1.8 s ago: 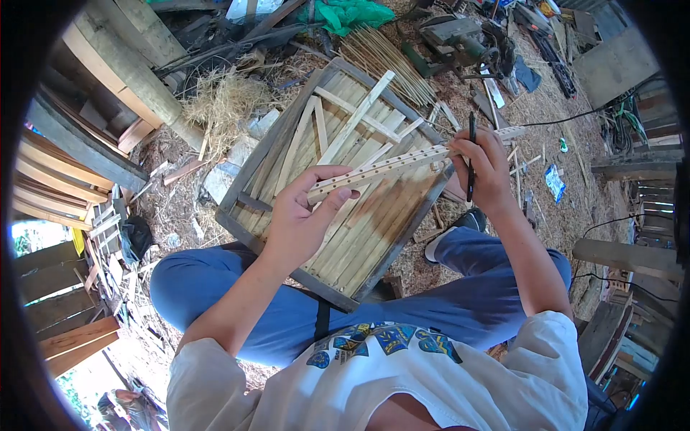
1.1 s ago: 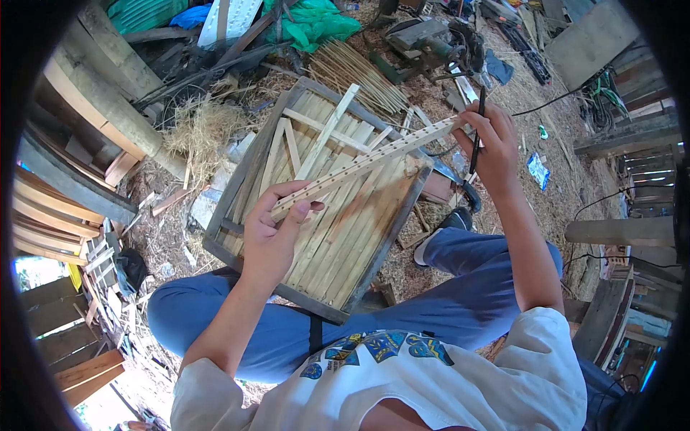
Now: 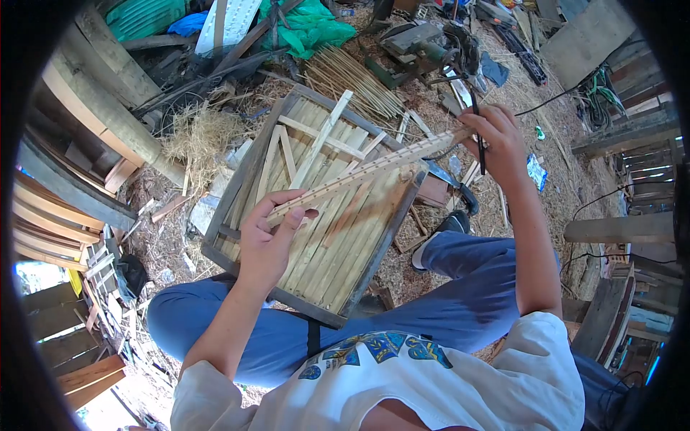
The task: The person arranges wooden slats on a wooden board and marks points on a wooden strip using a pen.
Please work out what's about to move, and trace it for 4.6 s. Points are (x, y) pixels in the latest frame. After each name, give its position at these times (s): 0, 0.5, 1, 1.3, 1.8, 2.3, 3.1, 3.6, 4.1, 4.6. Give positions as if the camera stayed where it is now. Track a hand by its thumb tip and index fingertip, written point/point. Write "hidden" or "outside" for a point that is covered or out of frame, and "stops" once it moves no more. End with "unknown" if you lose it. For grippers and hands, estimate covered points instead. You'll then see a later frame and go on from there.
black pen: (478, 131) (431, 175) (421, 171) (421, 176) (396, 202) (390, 181) (402, 200) (402, 195) (392, 230) (386, 223)
long dotted wooden strip: (367, 172) (351, 195) (329, 186) (325, 163) (342, 172) (355, 190) (386, 205) (382, 201) (388, 196) (387, 197)
thin wooden slat: (364, 170) (350, 192) (332, 190) (368, 200) (341, 242) (356, 200) stops
short wooden slat: hidden hidden hidden hidden hidden hidden (369, 214) (383, 199) (397, 184) (397, 184)
left hand: (302, 208)/(303, 194) (315, 218)/(314, 198) (273, 216)/(276, 196) (248, 199)/(245, 185) (280, 216)/(272, 204) (319, 236)/(301, 234) (336, 262)/(329, 260) (335, 251)/(327, 248) stops
right hand: (464, 139)/(466, 118) (418, 185)/(413, 168) (400, 178)/(396, 163) (409, 180)/(400, 171) (384, 215)/(375, 194) (379, 182)/(373, 172) (404, 205)/(394, 199) (399, 198)/(390, 192) (367, 226)/(355, 211) (354, 235)/(358, 228)

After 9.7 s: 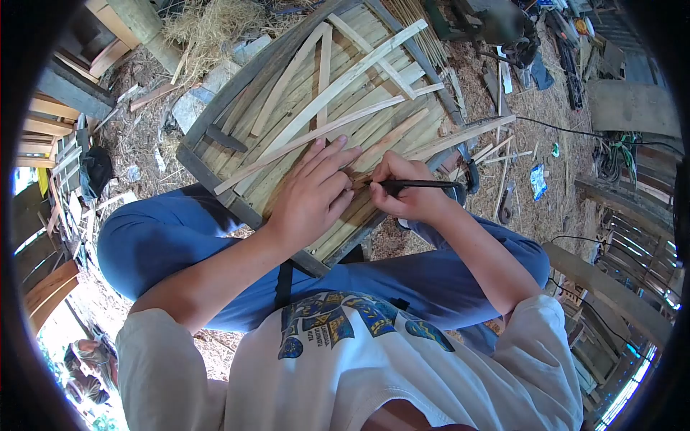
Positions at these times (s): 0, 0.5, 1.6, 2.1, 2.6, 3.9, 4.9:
black pen: (411, 183) (411, 183) (429, 177) (422, 179) stops
right hand: (369, 190)/(380, 177) (369, 190)/(381, 177) (389, 182)/(400, 177) (381, 183)/(395, 177) (380, 182)/(394, 174) stops

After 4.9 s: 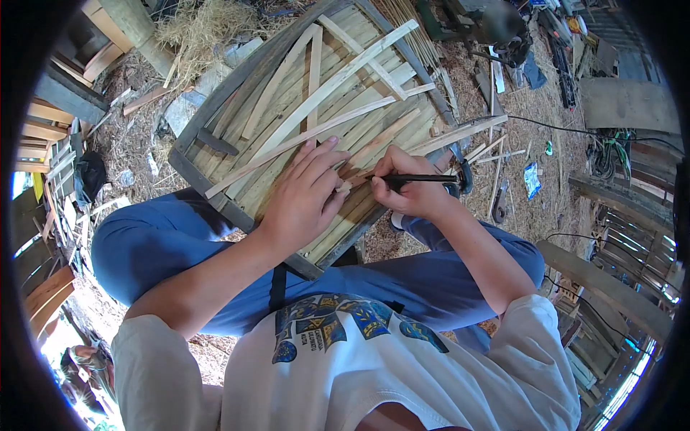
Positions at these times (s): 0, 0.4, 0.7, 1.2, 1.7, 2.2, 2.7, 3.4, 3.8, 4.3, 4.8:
black pen: (412, 178) (412, 176) (412, 177) (411, 177) (426, 174) (422, 173) stops
right hand: (371, 185)/(381, 175) (372, 184)/(381, 174) (371, 186)/(383, 175) (372, 186)/(383, 174) (384, 181)/(398, 174) stops

